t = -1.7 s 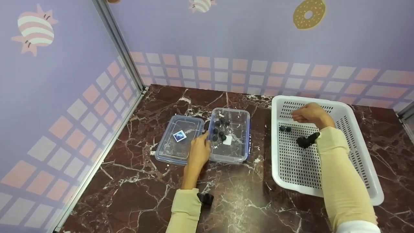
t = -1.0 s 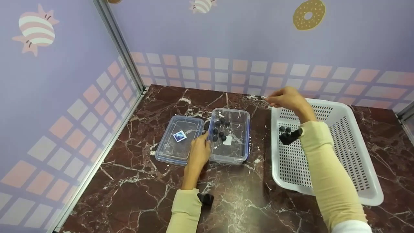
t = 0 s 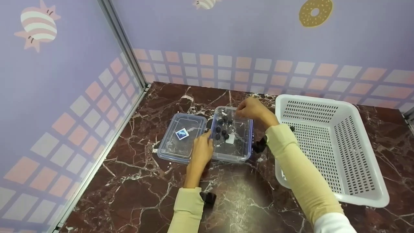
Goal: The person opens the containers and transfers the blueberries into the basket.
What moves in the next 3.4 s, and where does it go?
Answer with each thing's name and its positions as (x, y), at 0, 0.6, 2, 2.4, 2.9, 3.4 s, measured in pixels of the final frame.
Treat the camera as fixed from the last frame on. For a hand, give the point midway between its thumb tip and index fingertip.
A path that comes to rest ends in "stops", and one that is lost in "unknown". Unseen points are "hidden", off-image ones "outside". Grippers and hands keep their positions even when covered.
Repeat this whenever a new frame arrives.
dark blueberry: (226, 137) (226, 137) hidden hidden (228, 130) (232, 123)
right hand: (234, 112) (227, 123) (228, 133) (226, 134) (227, 128) (231, 121)

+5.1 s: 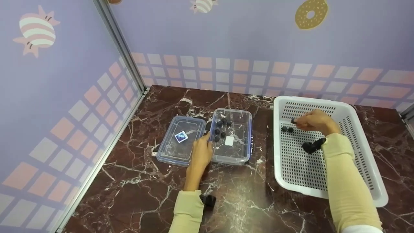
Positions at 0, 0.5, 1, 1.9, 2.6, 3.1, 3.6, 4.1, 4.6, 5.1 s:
dark blueberry: (293, 121) (296, 131) stops
dark blueberry: (223, 135) (223, 135) (223, 135) (223, 135) (223, 135) (223, 135) (223, 135) (223, 135) (223, 135) (225, 124)
right hand: (292, 119) (295, 128) (299, 128) (272, 101) (241, 110) (232, 120) (227, 126) (222, 130) (223, 130) (224, 122)

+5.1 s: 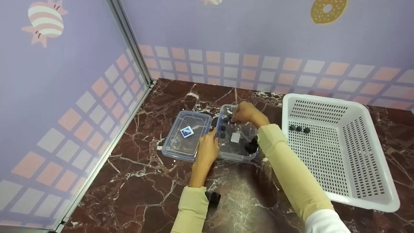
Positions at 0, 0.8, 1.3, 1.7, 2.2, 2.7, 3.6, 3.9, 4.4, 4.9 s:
dark blueberry: (232, 121) (261, 105) (290, 104) (308, 118) (316, 133) stops
right hand: (230, 119) (258, 102) (289, 101) (306, 115) (312, 129) (316, 126) (265, 104) (249, 110) (232, 118) (225, 128)

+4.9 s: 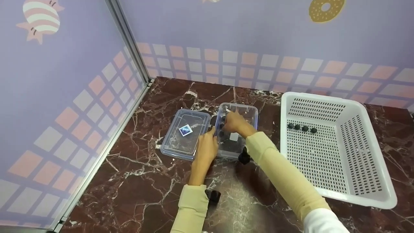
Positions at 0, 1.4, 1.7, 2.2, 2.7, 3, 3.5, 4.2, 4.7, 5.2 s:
dark blueberry: (222, 133) (237, 119) (252, 113) (295, 110) (321, 128) (325, 136) stops
right hand: (224, 126) (235, 117) (251, 111) (293, 109) (321, 127) (322, 134) (327, 128) (287, 96) (257, 101) (236, 114)

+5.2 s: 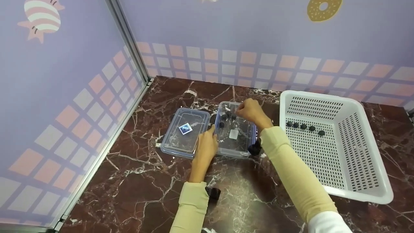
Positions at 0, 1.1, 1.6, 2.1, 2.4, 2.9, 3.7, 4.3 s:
dark blueberry: (221, 125) (221, 125) (221, 128) (226, 123) (229, 119) (241, 113) (291, 111) (291, 134)
right hand: (235, 112) (220, 124) (221, 126) (225, 120) (230, 117) (239, 110) (287, 107) (288, 129)

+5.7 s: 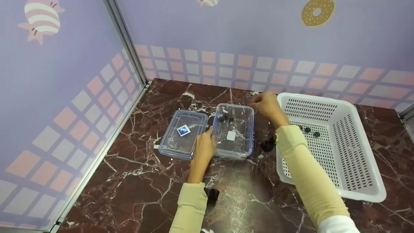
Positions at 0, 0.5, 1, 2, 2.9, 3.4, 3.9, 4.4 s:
dark blueberry: (231, 119) (231, 119) (231, 119) (231, 118) (241, 109) (260, 108) (283, 109) (295, 132)
right hand: (250, 102) (237, 108) (233, 113) (231, 112) (239, 107) (257, 107) (281, 108) (293, 131)

